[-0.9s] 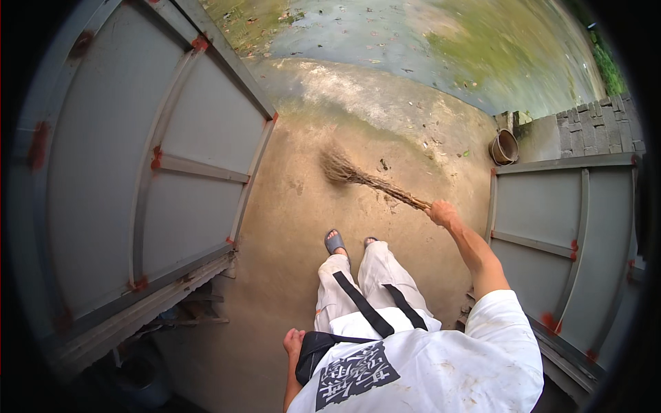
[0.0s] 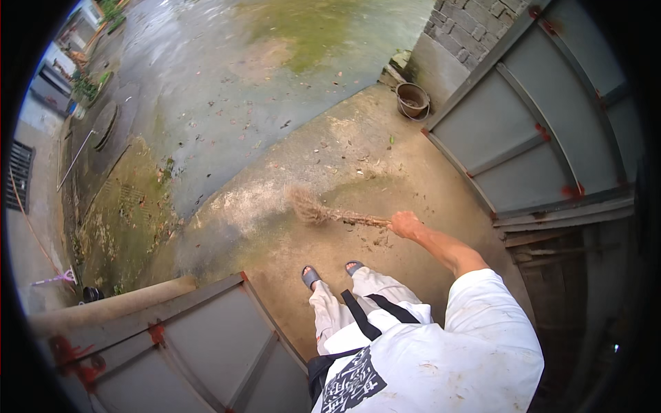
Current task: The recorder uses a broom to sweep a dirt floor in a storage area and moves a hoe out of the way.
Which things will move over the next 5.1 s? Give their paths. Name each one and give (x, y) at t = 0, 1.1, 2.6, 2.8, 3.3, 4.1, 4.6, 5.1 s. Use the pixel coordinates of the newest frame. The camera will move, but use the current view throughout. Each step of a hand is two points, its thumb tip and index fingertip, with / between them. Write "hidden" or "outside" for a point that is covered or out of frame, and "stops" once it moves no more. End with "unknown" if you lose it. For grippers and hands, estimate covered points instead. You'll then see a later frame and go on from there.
straw broom: (341, 216) (430, 239) (374, 142) (330, 105) (372, 185) (313, 131) (335, 139) (326, 134)
left hand: (298, 361)/(296, 359) (235, 260)/(236, 260) (210, 256)/(211, 258) (213, 244)/(214, 247) (223, 218)/(222, 221) (219, 224)/(219, 227) (222, 232)/(223, 235) (222, 221)/(223, 225)
right hand: (389, 230)/(399, 227) (399, 254)/(401, 255) (352, 165)/(356, 168) (329, 140)/(332, 142) (336, 225)/(342, 225) (298, 165)/(301, 165) (310, 167)/(317, 168) (313, 178)/(319, 178)

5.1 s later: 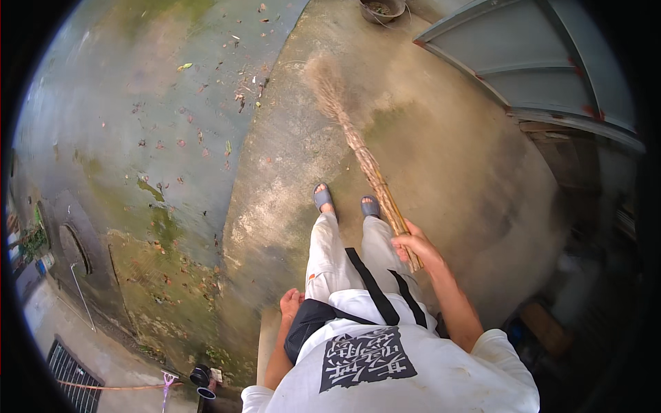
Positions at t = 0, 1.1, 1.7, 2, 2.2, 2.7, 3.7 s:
straw broom: (360, 153) (323, 137) (260, 135) (298, 190) (316, 141) (264, 78) (271, 147)
left hand: (296, 292)/(295, 289) (306, 290)/(306, 286) (356, 272)/(355, 271) (380, 251)/(379, 249) (385, 240)/(384, 238) (404, 195)/(402, 193) (429, 166)/(427, 166)
right hand: (395, 240)/(395, 229) (357, 214)/(359, 205) (338, 168)/(331, 160) (354, 182)/(353, 178) (362, 119)/(362, 117) (334, 42)/(325, 43) (330, 83)/(317, 88)

